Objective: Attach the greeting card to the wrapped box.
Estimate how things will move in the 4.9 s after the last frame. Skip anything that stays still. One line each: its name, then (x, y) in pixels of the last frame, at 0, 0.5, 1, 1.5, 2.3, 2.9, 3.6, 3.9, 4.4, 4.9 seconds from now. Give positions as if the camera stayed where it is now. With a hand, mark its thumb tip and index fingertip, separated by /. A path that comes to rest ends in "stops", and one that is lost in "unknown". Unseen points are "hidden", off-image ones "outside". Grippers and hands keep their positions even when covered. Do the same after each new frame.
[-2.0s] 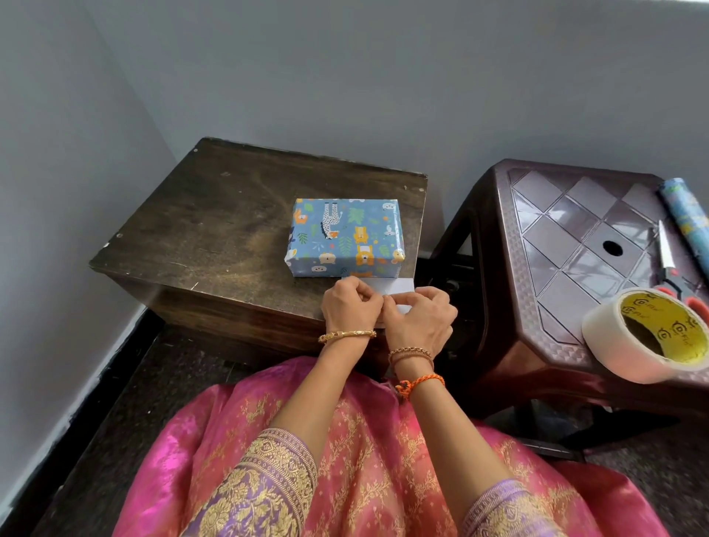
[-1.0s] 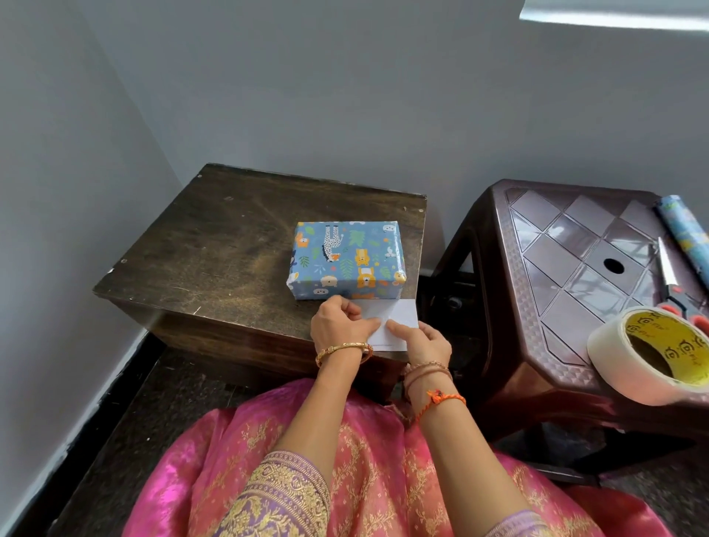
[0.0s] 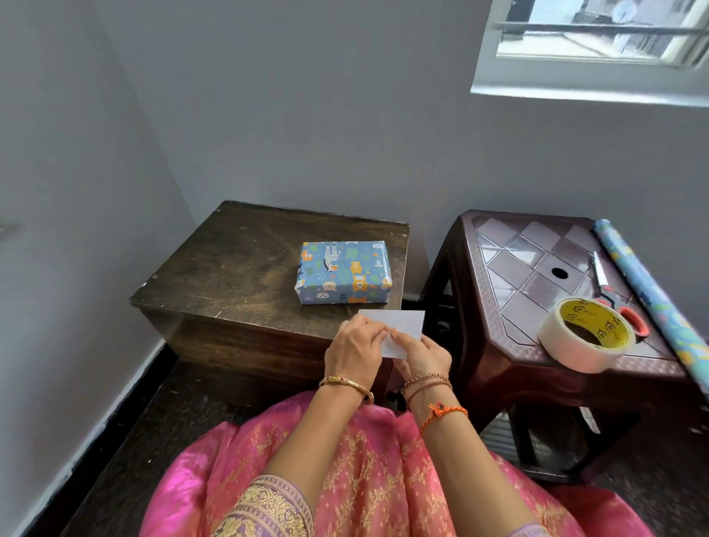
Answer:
white Happy Birthday card: (391, 329) (384, 316) (381, 310) (373, 305) (370, 311) (351, 282) (352, 262) (359, 260) (350, 262) (347, 261)
left hand: (382, 326)/(384, 322) (375, 320)/(379, 308) (371, 305)/(365, 298) (368, 307)/(377, 311) (354, 303)/(360, 306) (343, 277)/(333, 273) (341, 255)/(328, 253) (344, 248)/(337, 243) (342, 262)/(328, 239) (348, 273)/(340, 255)
right hand: (389, 333)/(397, 330) (385, 323)/(394, 319) (376, 319)/(384, 314) (369, 313)/(368, 305) (384, 320)/(388, 315) (354, 277)/(363, 277) (353, 253)/(368, 253) (354, 253)/(373, 247) (352, 253)/(373, 242) (352, 269)/(347, 258)

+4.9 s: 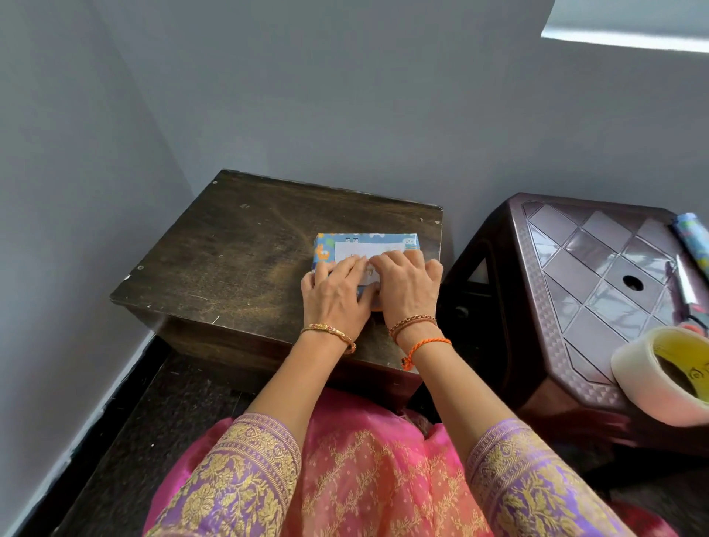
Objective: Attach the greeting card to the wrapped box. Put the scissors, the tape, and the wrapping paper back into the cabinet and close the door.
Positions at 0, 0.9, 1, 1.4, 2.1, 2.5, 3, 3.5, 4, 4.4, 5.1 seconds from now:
white Happy Birthday card: (370, 256) (352, 224) stops
blue wrapped gift box: (366, 266) (362, 262) (354, 253) (351, 235) stops
left hand: (374, 277)/(363, 250) (362, 292)/(305, 251) (355, 283)/(301, 244) (344, 253)/(300, 226) (369, 355)/(349, 327) (357, 377)/(354, 313) (363, 336)/(361, 320) (360, 330)/(356, 324) (385, 358)/(369, 328) (451, 402)/(401, 379) (424, 365)/(359, 377)
right hand: (378, 271)/(372, 254) (379, 265)/(393, 251) (367, 264)/(389, 244) (361, 243)/(390, 226) (392, 377)/(387, 335) (398, 343)/(391, 336) (393, 301)/(392, 302) (390, 308)/(390, 307) (432, 373)/(417, 363) (489, 418)/(473, 371) (457, 405)/(422, 358)

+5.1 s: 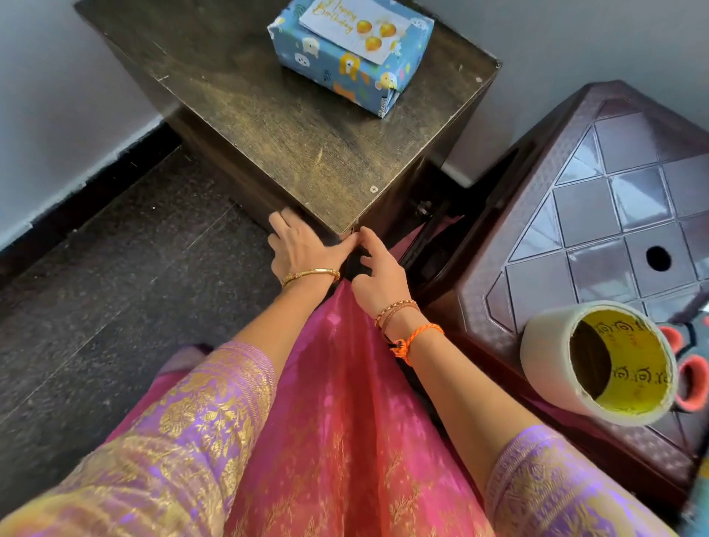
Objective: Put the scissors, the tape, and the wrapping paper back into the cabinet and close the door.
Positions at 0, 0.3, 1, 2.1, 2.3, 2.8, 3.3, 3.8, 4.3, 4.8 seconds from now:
roll of clear tape: (600, 363) (600, 363) (600, 363) (600, 363) (600, 363) (600, 363) (585, 360) (565, 330) (386, 208) (158, 187)
red and black scissors: (689, 349) (689, 349) (689, 349) (689, 349) (689, 349) (689, 349) outside (690, 335) (513, 214) (190, 202)
dark wooden cabinet door: (227, 166) (233, 175) (171, 191) (108, 191) (99, 214) stops
left hand: (357, 233)/(288, 212) (341, 246)/(278, 212) (174, 347)/(140, 306) outside outside (378, 199)/(392, 165) (671, 355)/(608, 308) (584, 275)/(577, 258) (351, 180)/(344, 175) (110, 169)/(109, 178)
right hand: (362, 282)/(361, 227) (357, 285)/(354, 225) (167, 334)/(136, 292) (25, 286)/outside (70, 234)/(25, 178) (437, 166)/(440, 135) outside (628, 335)/(708, 329) (478, 237)/(511, 205) (174, 238)/(199, 192)

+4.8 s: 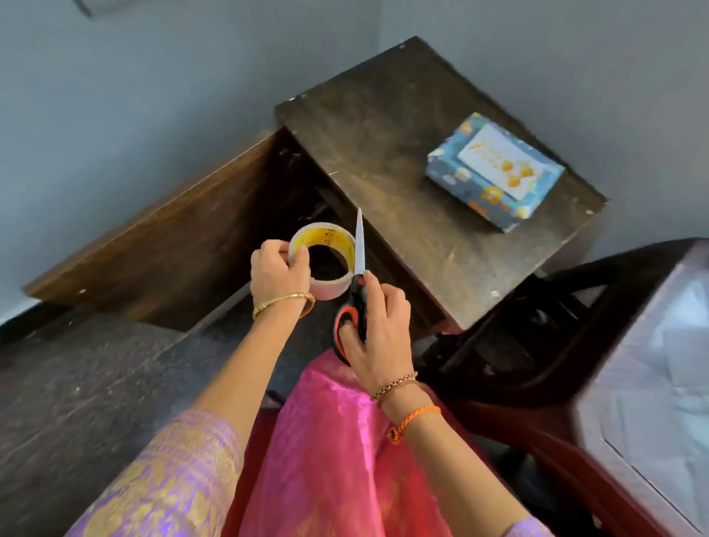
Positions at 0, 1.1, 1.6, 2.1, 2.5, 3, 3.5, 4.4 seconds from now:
roll of clear tape: (322, 260) (386, 209) stops
red and black scissors: (358, 285) (419, 247) stops
blue wrapping paper roll: outside outside outside outside outside outside outside (423, 209)
left hand: (295, 243)/(285, 246) (376, 192)/(362, 184) (356, 197)/(347, 187) (329, 201)/(335, 183) outside outside outside (501, 240)/(491, 275)
right hand: (348, 315)/(361, 275) (410, 246)/(434, 229) (386, 246)/(392, 231) (387, 249)/(375, 231) outside outside outside (444, 439)/(454, 414)

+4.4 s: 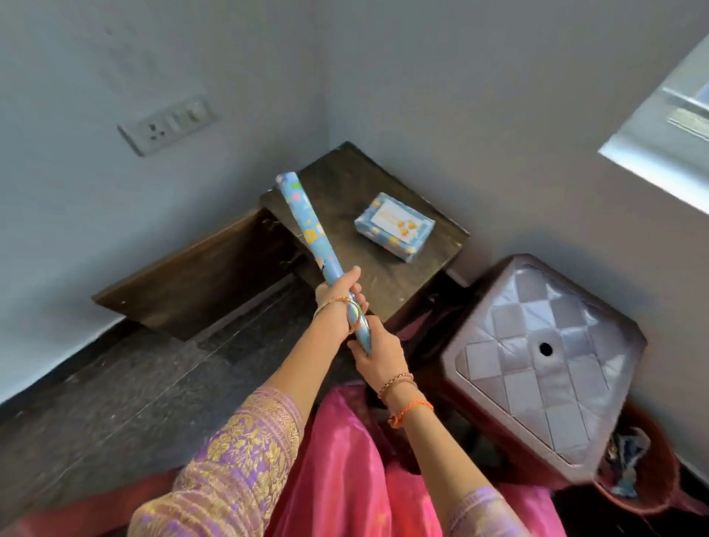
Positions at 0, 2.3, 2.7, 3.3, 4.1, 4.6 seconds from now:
blue wrapping paper roll: (327, 261) hidden (399, 255) stops
dark wooden cabinet door: (199, 277) (199, 277) (199, 277) (199, 277) (218, 267) (283, 298)
left hand: (358, 270)/(349, 284) (345, 270)/(348, 263) (339, 273)/(343, 266) (225, 271)/(208, 253) (206, 279)/(196, 269) (286, 298)/(277, 299)

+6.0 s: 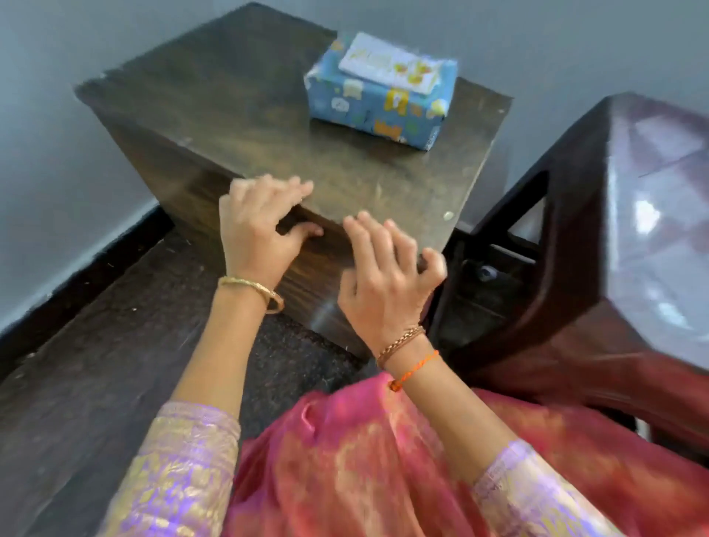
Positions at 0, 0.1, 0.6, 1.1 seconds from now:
dark wooden cabinet door: (238, 227) (231, 205) (231, 205) hidden
left hand: (316, 218)/(308, 184) (307, 221)/(311, 179) outside (350, 10)/(312, 31)
right hand: (362, 259)/(349, 225) (361, 256)/(351, 225) outside (471, 20)/(438, 79)

